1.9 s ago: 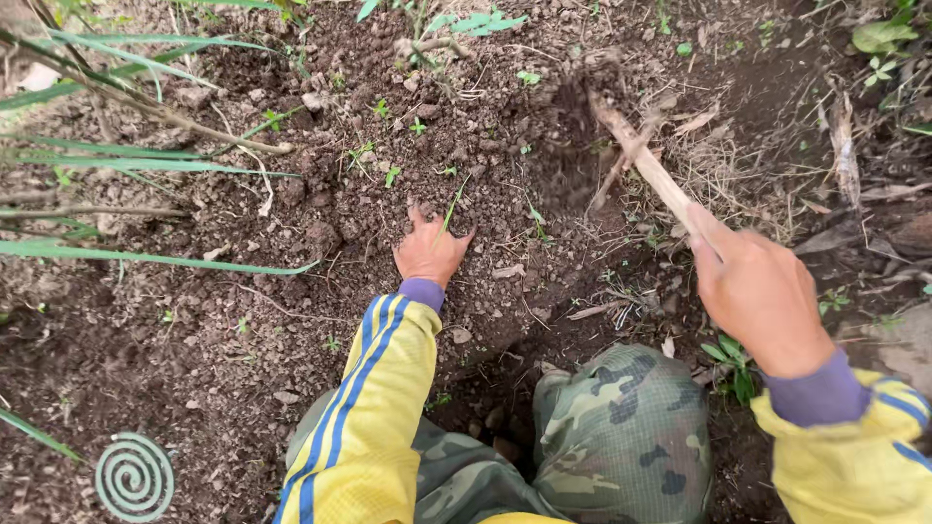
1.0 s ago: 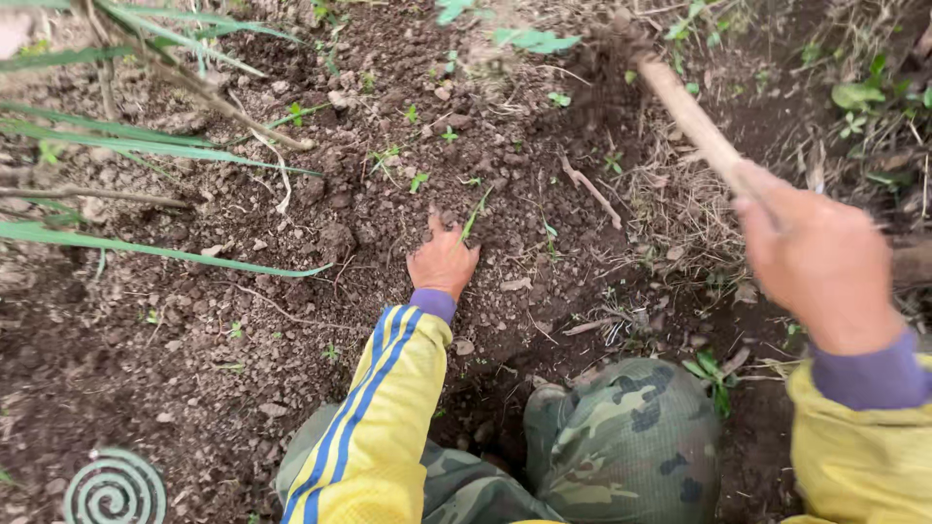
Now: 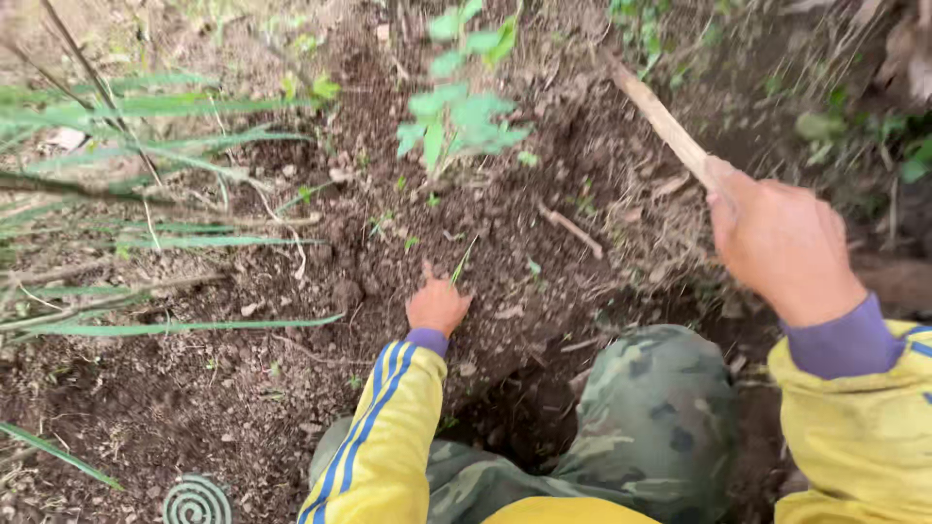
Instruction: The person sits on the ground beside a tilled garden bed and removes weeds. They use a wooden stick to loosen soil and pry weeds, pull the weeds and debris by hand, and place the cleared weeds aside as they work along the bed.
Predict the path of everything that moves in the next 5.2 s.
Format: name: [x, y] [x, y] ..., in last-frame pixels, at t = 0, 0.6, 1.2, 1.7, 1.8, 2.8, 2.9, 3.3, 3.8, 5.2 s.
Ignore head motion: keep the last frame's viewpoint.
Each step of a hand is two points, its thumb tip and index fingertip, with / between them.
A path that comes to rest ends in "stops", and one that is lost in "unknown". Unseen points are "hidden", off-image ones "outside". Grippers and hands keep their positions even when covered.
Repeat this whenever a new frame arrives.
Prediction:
wooden digging stick: [667, 128] [661, 85] [626, 108] [606, 103] [609, 103] [682, 62] [682, 54] [659, 87] [667, 78] [652, 122]
left hand: [471, 296]/[447, 286] [476, 297]/[450, 280] [479, 284]/[450, 261] [481, 292]/[455, 271] [480, 292]/[455, 272] [488, 290]/[466, 275] [488, 293]/[467, 280] [485, 283]/[462, 268] [480, 290]/[456, 283] [505, 16]/[495, 18]
right hand: [717, 202]/[714, 174] [716, 133]/[710, 124] [642, 158]/[641, 129] [619, 146]/[622, 134] [611, 138]/[616, 135] [729, 97]/[716, 78] [730, 85]/[712, 66] [679, 141]/[681, 118] [700, 122]/[700, 105] [684, 190]/[685, 163]

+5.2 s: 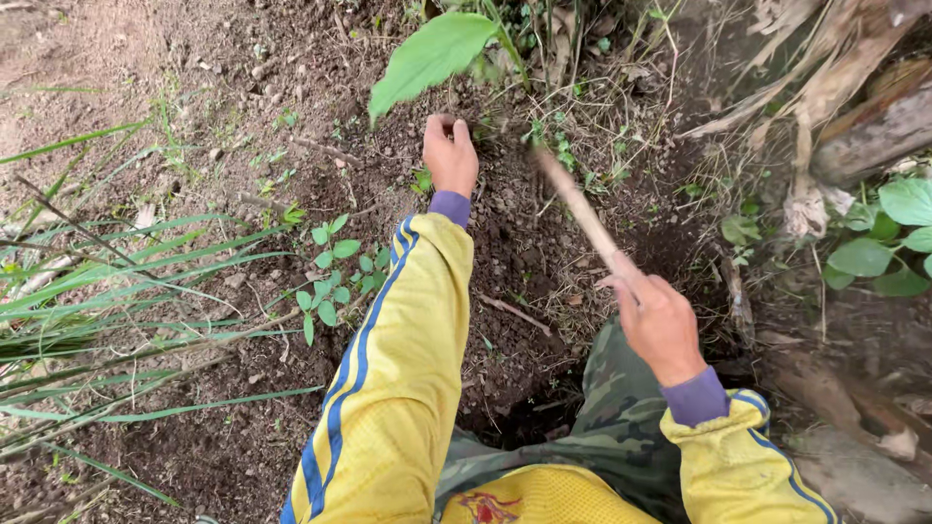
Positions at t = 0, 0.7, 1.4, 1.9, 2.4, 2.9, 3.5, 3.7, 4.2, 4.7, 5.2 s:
wooden digging stick: [587, 218] [535, 198] [527, 195] [546, 196] [553, 189] [543, 183] [555, 200] [555, 200] [555, 195] [555, 194] [550, 223]
left hand: [459, 117]/[452, 117] [525, 124]/[487, 91] [497, 90]/[467, 78] [519, 121]/[476, 94] [503, 104]/[477, 113] [446, 89]/[443, 91] [421, 97]/[432, 97] [413, 109]/[418, 112] [453, 112]/[425, 100] [495, 89]/[456, 88] [479, 68]/[471, 38]
right hand: [618, 285]/[620, 257] [549, 241]/[553, 212] [534, 245]/[542, 216] [565, 244]/[566, 214] [572, 229]/[569, 196] [571, 228]/[566, 198] [578, 253]/[584, 226] [577, 252]/[584, 226] [578, 255]/[587, 229] [579, 256]/[587, 230] [575, 287]/[581, 252]

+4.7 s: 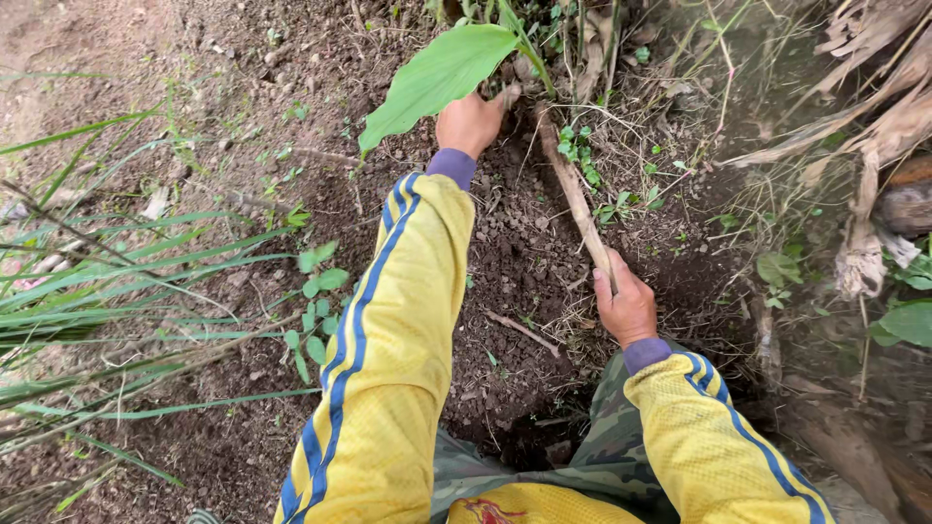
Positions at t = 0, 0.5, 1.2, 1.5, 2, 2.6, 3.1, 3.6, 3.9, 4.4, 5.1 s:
wooden digging stick: [577, 204] [568, 239] [543, 196] [558, 213] [663, 240] [648, 179] [648, 183] [651, 170] [634, 176] [601, 259] [532, 154]
clump of small leafy weeds: hidden hidden hidden hidden [534, 14] hidden hidden hidden hidden hidden [427, 26]
left hand: [520, 89]/[478, 84] [503, 64]/[497, 30] [529, 65]/[509, 40] [498, 72]/[487, 51] [561, 72]/[540, 63] [561, 21]/[559, 7] [545, 31]/[556, 42] [543, 50]/[554, 25] [534, 33]/[542, 31] [439, 98]/[457, 102] [468, 69]/[457, 58]
right hand: [598, 272]/[609, 245] [590, 310]/[599, 273] [539, 251]/[556, 216] [571, 285]/[583, 248] [697, 325]/[707, 282] [672, 231]/[680, 193] [670, 245]/[679, 214] [679, 236]/[687, 202] [641, 224]/[652, 191] [629, 345]/[637, 312] [561, 205]/[561, 171]

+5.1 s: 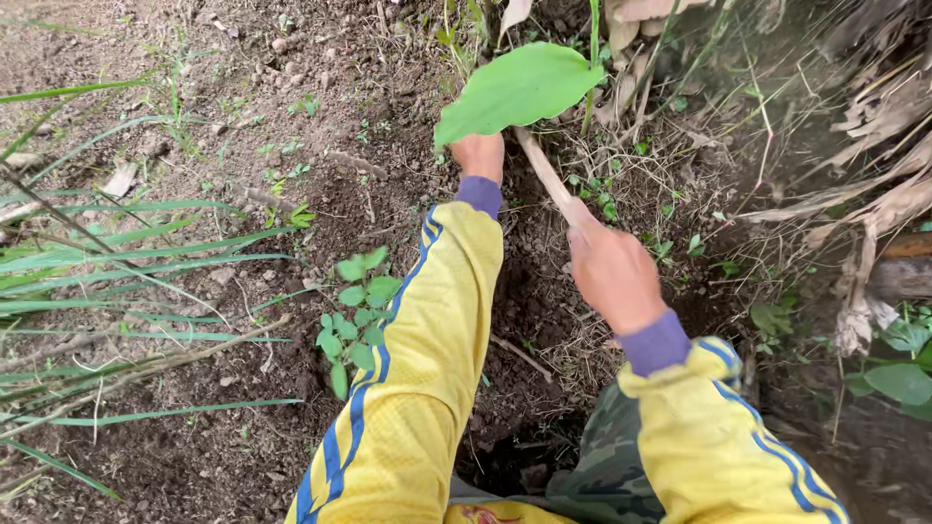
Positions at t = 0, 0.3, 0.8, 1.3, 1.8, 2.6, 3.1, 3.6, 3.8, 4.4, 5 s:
wooden digging stick: [552, 183] [550, 210] [555, 264] [557, 246] [587, 267] [572, 263] [574, 208] [574, 201] [586, 213] [595, 207] [562, 250]
clump of small leafy weeds: [463, 44] [460, 46] [479, 95] [498, 145] [561, 240] outside outside hidden hidden hidden hidden
short grey woody stalk: [266, 201] [266, 201] [266, 201] [266, 201] [266, 201] [266, 201] [266, 201] [266, 201] [266, 201] [265, 192] [260, 218]
left hand: [491, 90]/[481, 78] [497, 96]/[483, 72] [565, 64]/[549, 35] [518, 171]/[514, 164] [548, 288]/[543, 270] outside [287, 327]/[289, 305] [236, 166]/[215, 156] [228, 150]/[237, 155] [262, 164]/[258, 161] [334, 338]/[333, 321]
right hand: [576, 236]/[577, 203] [563, 273]/[572, 240] [569, 325]/[579, 299] [571, 310]/[581, 283] [599, 328]/[599, 306] [590, 336]/[593, 323] [575, 286]/[594, 289] [573, 282]/[590, 295] [575, 291]/[593, 306] [579, 287]/[597, 300] [570, 345]/[589, 320]

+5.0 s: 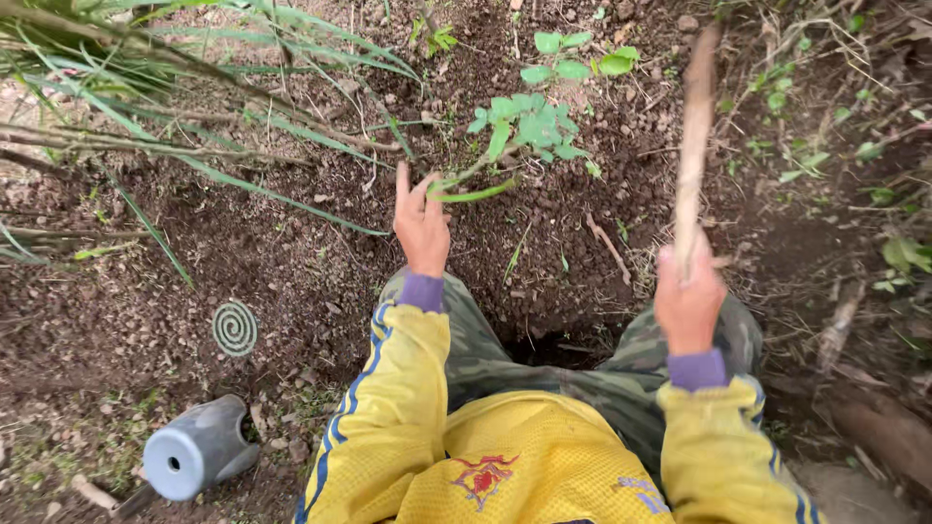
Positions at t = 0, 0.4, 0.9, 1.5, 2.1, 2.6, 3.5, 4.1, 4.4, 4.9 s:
wooden digging stick: [693, 153] [616, 167] [637, 235] [685, 262] [705, 276] [699, 371] outside outside [680, 355] [766, 352]
bunch of thin grass weeds: [469, 191] [473, 206] [462, 208] [566, 180] [620, 207] [646, 186] [549, 226] [554, 214] [654, 223] [693, 188]
left hand: [437, 185]/[438, 172] [459, 217]/[456, 207] [479, 238]/[488, 239] [546, 201]/[548, 196] [597, 220]/[602, 209] [619, 216]/[614, 212] [540, 247]/[534, 256] [550, 252]/[547, 248] [629, 236]/[637, 215] [669, 200]/[664, 194]
right hand: [667, 252]/[693, 234] [628, 213]/[637, 178] [645, 302]/[662, 272] [675, 354]/[703, 327] [681, 375]/[712, 351] [737, 438]/[738, 404] outside outside [693, 427]/[710, 398] [727, 451]/[751, 427]

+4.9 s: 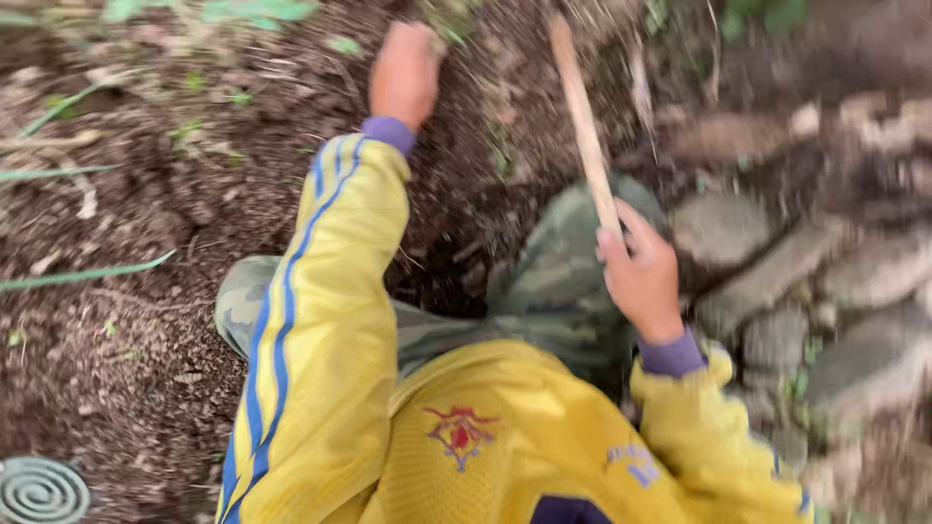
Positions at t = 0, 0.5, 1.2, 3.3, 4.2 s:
wooden digging stick: [585, 131] [580, 119] [540, 70] [242, 264] [244, 257]
bunch of thin grass weeds: [449, 20] [486, 97] [534, 141] hidden hidden
broad-leaved green weed: [765, 15] [765, 15] [765, 15] hidden outside
left hand: [436, 45]/[428, 43] [483, 152]/[478, 149] [496, 189]/[489, 178] [299, 261]/[300, 264] [300, 252]/[301, 254]
right hand: [604, 234]/[610, 204] [564, 202]/[597, 155] [510, 176]/[549, 120] unknown

